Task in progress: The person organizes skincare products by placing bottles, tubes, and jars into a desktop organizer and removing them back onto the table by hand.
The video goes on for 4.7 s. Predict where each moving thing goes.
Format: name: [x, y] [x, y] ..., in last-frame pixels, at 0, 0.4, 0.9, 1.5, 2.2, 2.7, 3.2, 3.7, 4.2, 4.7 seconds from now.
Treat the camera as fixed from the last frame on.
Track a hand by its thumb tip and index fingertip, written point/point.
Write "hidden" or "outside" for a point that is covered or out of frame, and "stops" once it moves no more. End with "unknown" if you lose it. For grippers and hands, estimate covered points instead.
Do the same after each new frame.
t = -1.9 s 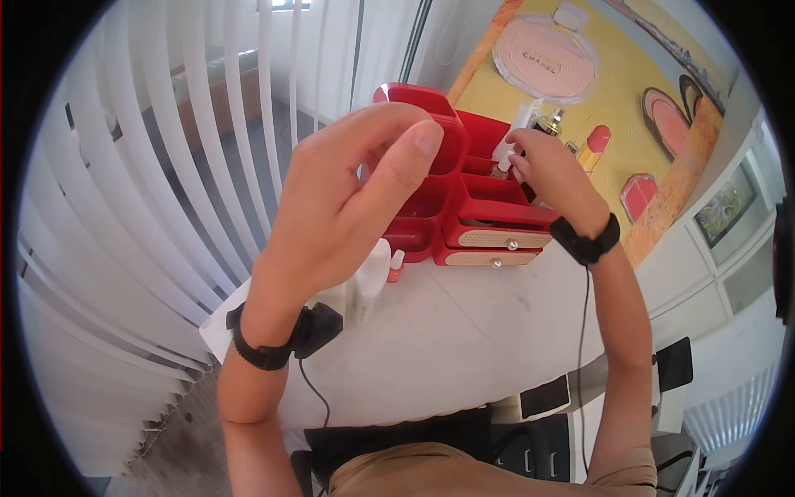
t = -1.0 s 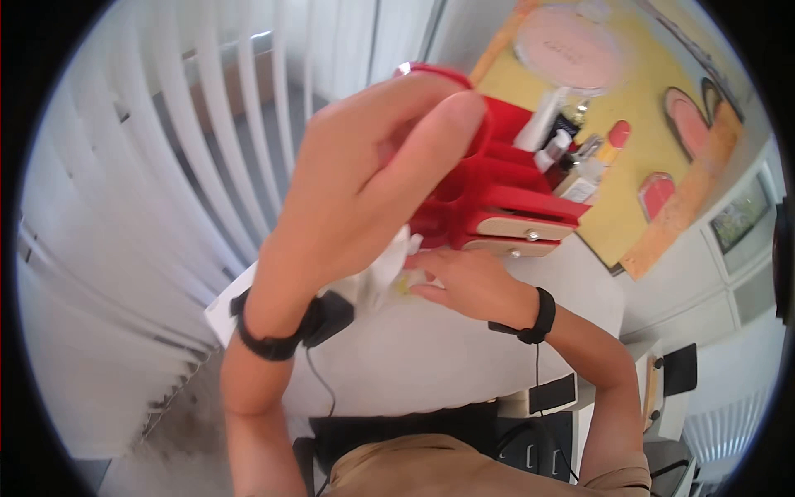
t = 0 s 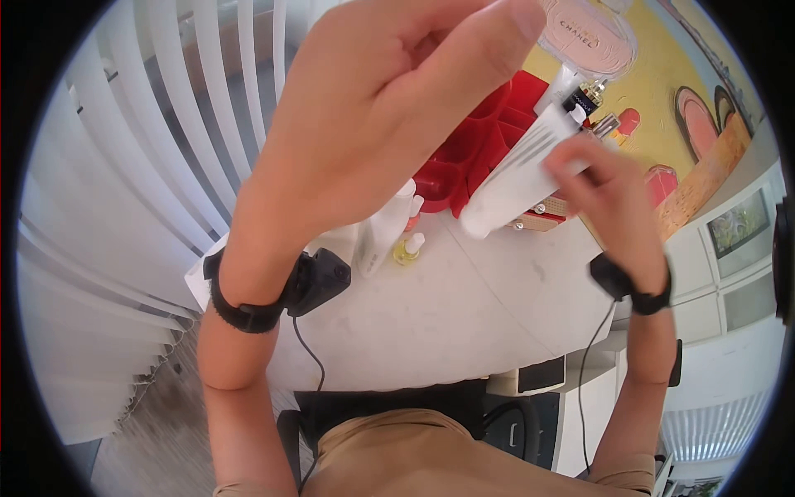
large white tube: [519, 174] [469, 209] stops
small brown bottle with black cap: [581, 142] [581, 142] [575, 145] [422, 303] [357, 297] stops
clear square perfume bottle: [598, 160] [598, 160] [598, 160] [598, 160] [602, 161] [612, 164] [408, 293] stops
small white bottle with silver collar: [568, 126] [568, 126] [568, 126] [568, 126] [568, 126] [568, 126] [568, 126] [570, 130] [563, 225] [449, 280]
left hand: [520, 5]/[509, 69] [500, 5]/[504, 63] [521, 45]/[509, 74] [557, 24]/[552, 99] [545, 65]/[532, 81] [549, 61]/[534, 78] [553, 66]/[542, 90] [549, 106]/[535, 101] [562, 97]/[535, 104] [549, 87]/[539, 101]
right hand: [553, 165]/[555, 162] [548, 183]/[551, 165] [583, 134]/[583, 124] [443, 312]/[440, 289] [614, 142]/[618, 126] [643, 160]/[649, 140] [431, 314]/[423, 285] [574, 119]/[575, 105] [581, 229]/[578, 202] [568, 180]/[570, 153]

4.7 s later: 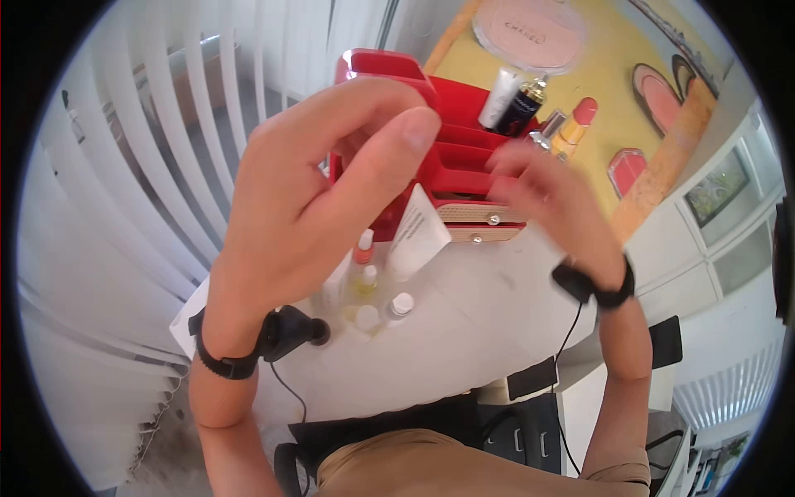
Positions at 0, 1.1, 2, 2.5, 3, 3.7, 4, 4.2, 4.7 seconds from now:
red and silver pump bottle: [544, 135] [437, 290] stops
small peach foundation bottle: [547, 169] [547, 169] [558, 167] [457, 290] stops
coral pink cosmetic stick: hidden [535, 145] [535, 145] [535, 145] [554, 141] [472, 312] [450, 331] stops
left hand: [412, 119]/[423, 130] [415, 122]/[425, 135] [418, 260]/[415, 237] [421, 258]/[421, 233] [422, 258]/[422, 228] [426, 258]/[425, 231] [425, 259]/[424, 233] [428, 259]/[425, 232] [437, 269]/[432, 236]
right hand: [503, 191]/[503, 162] [458, 296]/[451, 269] [557, 170]/[561, 147] [501, 222]/[500, 202] [560, 142]/[565, 134] [470, 324]/[472, 304] [466, 338]/[460, 308] [539, 136]/[544, 116] [519, 97]/[538, 79]

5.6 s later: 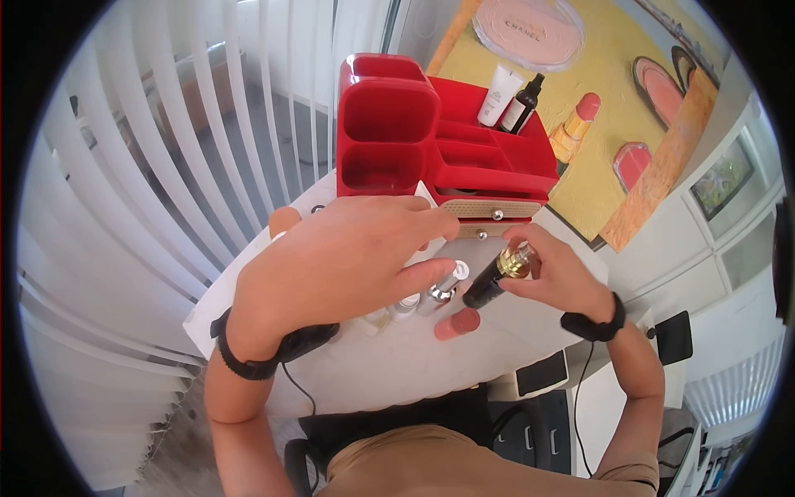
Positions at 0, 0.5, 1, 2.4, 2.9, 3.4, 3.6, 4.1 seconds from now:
small white tube: [499, 97] [498, 96] [567, 164] [516, 248] stops
dark spray bottle with white label: [522, 104] [522, 104] [522, 104] [595, 167] [543, 252] stops
left hand: [437, 265]/[439, 236] [438, 261]/[437, 231] [426, 248]/[428, 222] [423, 236]/[426, 214] [425, 236]/[426, 213] [352, 128]/[351, 104] [354, 127]/[354, 107] [505, 446]/[525, 309]
right hand: [512, 280]/[511, 239] [508, 75]/[518, 73] [591, 139]/[586, 147] [601, 163]/[603, 144] [570, 250]/[576, 224] [493, 487]/[468, 475] [508, 486]/[486, 482] [510, 460]/[527, 440]

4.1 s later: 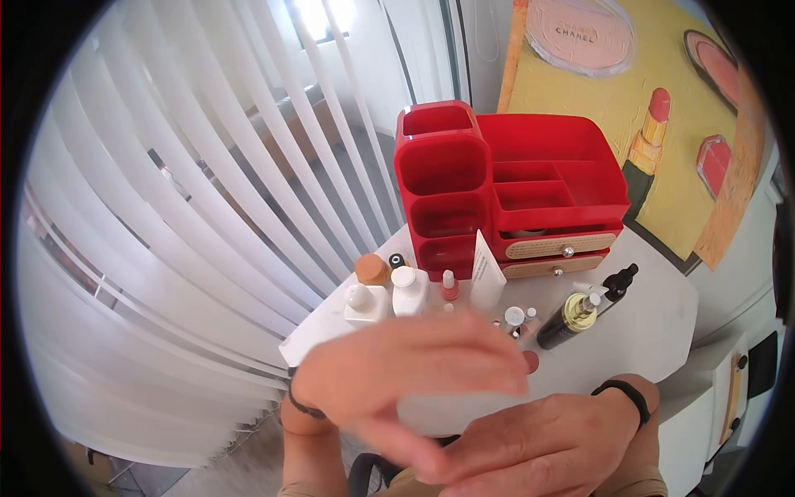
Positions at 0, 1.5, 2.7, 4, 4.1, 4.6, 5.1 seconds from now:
amber jar with tan lid: [373, 271] [373, 271] [373, 271] [368, 266] [371, 261] [439, 107] [437, 129]
left hand: [431, 483]/[509, 373] [563, 484]/[580, 432] outside/[560, 453] [370, 272]/[374, 256] [372, 277]/[377, 262] [448, 92]/[419, 79] [429, 115]/[401, 114]
right hand: outside/[452, 486] outside outside outside outside outside outside

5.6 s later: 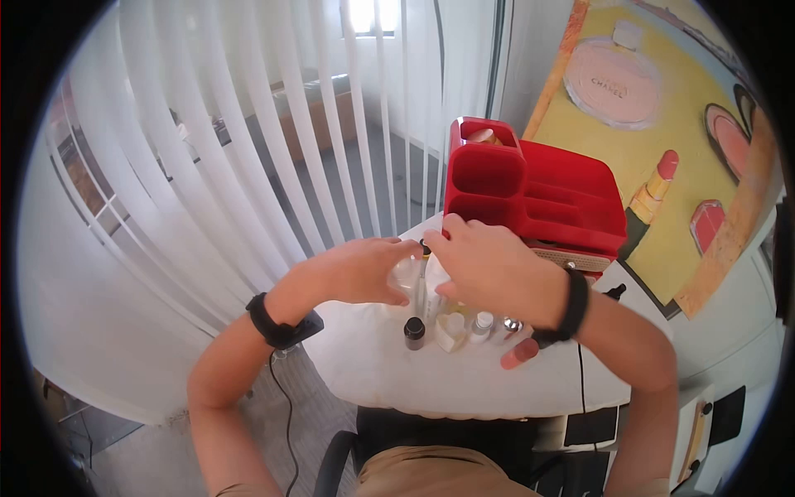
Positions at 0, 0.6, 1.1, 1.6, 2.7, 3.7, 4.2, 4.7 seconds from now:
large white tube: [500, 270] [500, 270] [500, 270] [500, 270] [507, 268] [578, 161] [586, 158] [586, 158]
dark bottle with gold pump top: [544, 338] [544, 338] [544, 338] [544, 338] [544, 338] [544, 338] [563, 330] [619, 158]
small white tube: [583, 294] [583, 294] [583, 294] [583, 294] [589, 274] [599, 167] [622, 164] [622, 164]
dark spray bottle with white label: [612, 294] [612, 294] [612, 294] [612, 294] [612, 294] [612, 294] [606, 301] [628, 149]
square white bottle: [404, 278] [416, 135] [551, 136] [534, 150] [542, 149] stops
flat white lotion bottle: [435, 283] [488, 206] [580, 147] [558, 153] [565, 153] stops
left hand: [406, 297]/[416, 255] [427, 114]/[408, 74] [567, 125]/[561, 101] [545, 136]/[543, 114] [517, 246]/[517, 239] [588, 129]/[591, 126] [573, 328]/[586, 309] [624, 160]/[627, 137]
right hand: [448, 292]/[440, 251] [505, 216]/[500, 161] [587, 152]/[584, 118] [554, 153]/[546, 123] [602, 272]/[606, 263] [593, 151]/[593, 154] [596, 320]/[604, 287] [614, 160]/[619, 149]

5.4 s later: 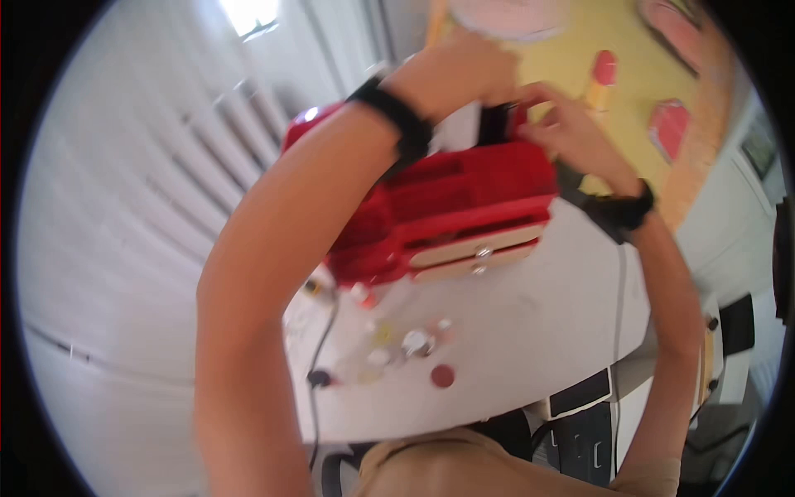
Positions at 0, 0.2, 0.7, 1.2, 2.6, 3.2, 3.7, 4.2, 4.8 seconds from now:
small white bottle with silver collar: [383, 357] [383, 357] [383, 357] [383, 357] [383, 357] [430, 285] [526, 170] [517, 192] hidden
red and silver pump bottle: [419, 343] [419, 343] [415, 342] [447, 292] [482, 121] stops
small peach foundation bottle: [446, 331] [446, 331] [446, 331] [446, 331] [446, 331] [446, 331] [446, 331] [445, 332] [576, 164]
coral pink cosmetic stick: [441, 375] [441, 375] [441, 375] [441, 375] [441, 375] [550, 205] hidden hidden hidden
dark bottle with gold pump top: [494, 121] [495, 94] stops
dark spray bottle with white label: [517, 118] hidden hidden hidden hidden [509, 77] stops
left hand: [524, 88]/[505, 63] [521, 47]/[504, 7] [364, 385]/[364, 350] [331, 374]/[321, 360] [387, 338]/[394, 307] [412, 293]/[421, 265] [519, 155]/[523, 134] [514, 179]/[520, 149] [500, 185]/[510, 167]
right hand: [525, 127]/[518, 95] [525, 136]/[519, 103] [423, 355]/[411, 329] [470, 301]/[466, 272] [506, 285]/[488, 237] [540, 227]/[550, 200] [539, 157]/[531, 125] [453, 347]/[440, 315] [576, 180]/[584, 144]

